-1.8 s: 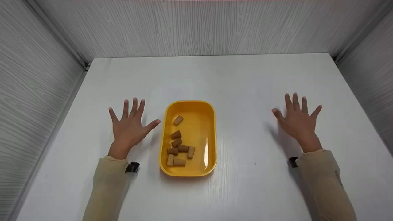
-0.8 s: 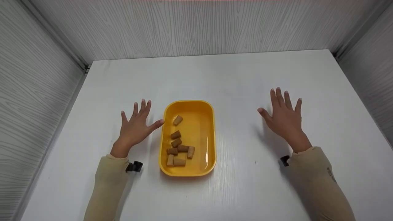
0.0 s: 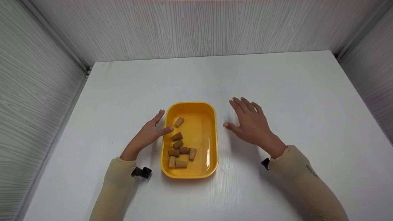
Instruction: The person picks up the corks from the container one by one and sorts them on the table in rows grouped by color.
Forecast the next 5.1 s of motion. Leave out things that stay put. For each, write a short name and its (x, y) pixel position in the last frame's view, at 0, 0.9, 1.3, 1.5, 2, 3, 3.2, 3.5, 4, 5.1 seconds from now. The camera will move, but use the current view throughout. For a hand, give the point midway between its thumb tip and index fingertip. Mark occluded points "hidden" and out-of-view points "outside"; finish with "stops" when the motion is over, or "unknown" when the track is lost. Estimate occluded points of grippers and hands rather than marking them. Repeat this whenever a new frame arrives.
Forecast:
light tan cork: (193, 154) (193, 154) (193, 154) (193, 154) (192, 154) (192, 151) (195, 143) (207, 130) (223, 121) (231, 125)
left hand: (166, 116) (169, 121) (169, 122) stops
right hand: (224, 109) (189, 132) (187, 142) (188, 146) (191, 150) (191, 147) (194, 141) (205, 128) (221, 121) (231, 121)

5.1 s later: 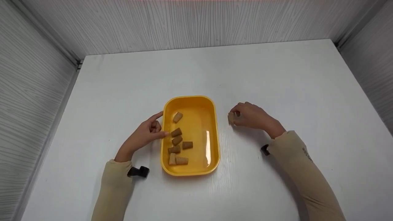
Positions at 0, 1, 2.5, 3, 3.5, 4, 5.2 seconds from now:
dark brown cork: (188, 145) (188, 145) (188, 145) (188, 145) (187, 144) (187, 143) (203, 123)
right hand: (230, 115) (224, 111) (186, 134) (182, 140) (181, 141) (179, 141) (203, 120)

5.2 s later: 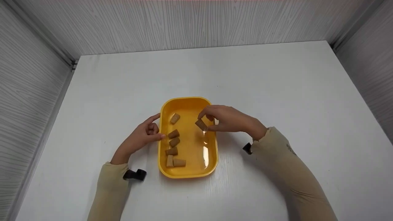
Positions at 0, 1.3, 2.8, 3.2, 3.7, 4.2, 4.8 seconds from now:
dark brown cork: (201, 125) (228, 133) (229, 145) stops
right hand: (200, 122) (227, 133) (228, 146) (228, 144) (220, 129) (197, 133) (178, 151)

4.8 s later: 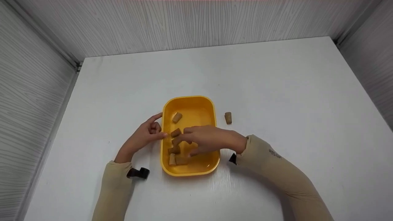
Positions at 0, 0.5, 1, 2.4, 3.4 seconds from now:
light tan cork: (182, 161) (182, 161) (182, 161) (183, 153) (205, 119)
right hand: (180, 149) (177, 159) (179, 161) (180, 148) (203, 118)

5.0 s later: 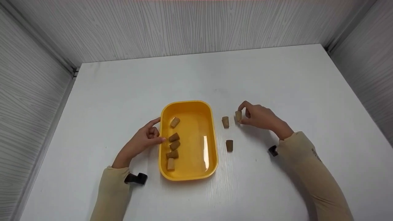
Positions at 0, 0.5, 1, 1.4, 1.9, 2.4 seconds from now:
right hand: (237, 114) (238, 117) (238, 117) (237, 115) (226, 113) (202, 120)

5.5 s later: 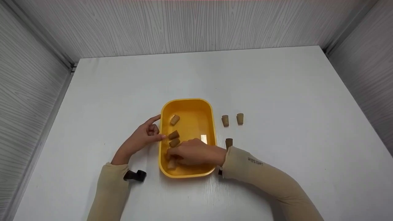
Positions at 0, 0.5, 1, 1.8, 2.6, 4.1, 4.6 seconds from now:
light tan cork: (172, 163) (173, 164) (174, 165) (174, 162) (174, 163) (182, 149) (207, 124)
right hand: (169, 159) (172, 159) (174, 162) (172, 158) (172, 158) (181, 145) (205, 122)

